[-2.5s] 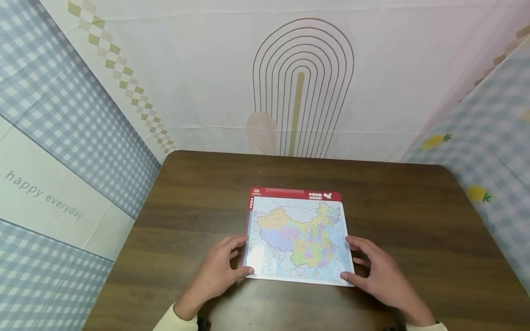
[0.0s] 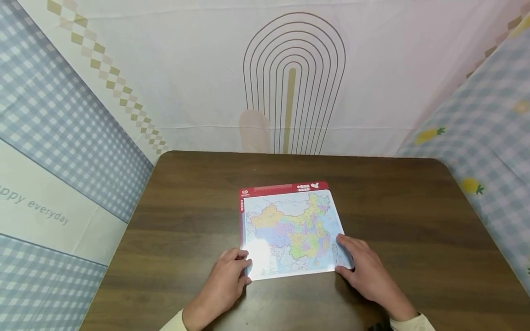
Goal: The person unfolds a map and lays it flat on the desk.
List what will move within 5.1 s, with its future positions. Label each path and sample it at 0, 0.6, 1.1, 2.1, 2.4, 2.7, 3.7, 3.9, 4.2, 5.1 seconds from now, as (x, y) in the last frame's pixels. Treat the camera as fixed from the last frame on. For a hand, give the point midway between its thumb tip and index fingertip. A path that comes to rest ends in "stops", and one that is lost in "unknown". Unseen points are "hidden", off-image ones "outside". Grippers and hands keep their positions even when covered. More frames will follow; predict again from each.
left hand: (254, 271) (267, 287) (281, 296) (242, 239) (237, 237) (236, 237) (239, 247) (242, 251) (247, 261) (249, 264)
right hand: (338, 251) (340, 237) (337, 220) (301, 265) (292, 284) (292, 285) (309, 267) (314, 263) (319, 258) (316, 259)

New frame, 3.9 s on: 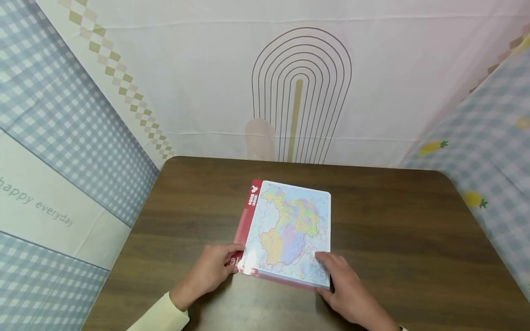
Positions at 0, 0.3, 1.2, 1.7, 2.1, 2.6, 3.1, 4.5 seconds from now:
left hand: (245, 257) (249, 267) stops
right hand: (317, 271) (322, 267) (318, 267) (289, 270) (272, 270) (270, 270) (271, 269) (318, 257)

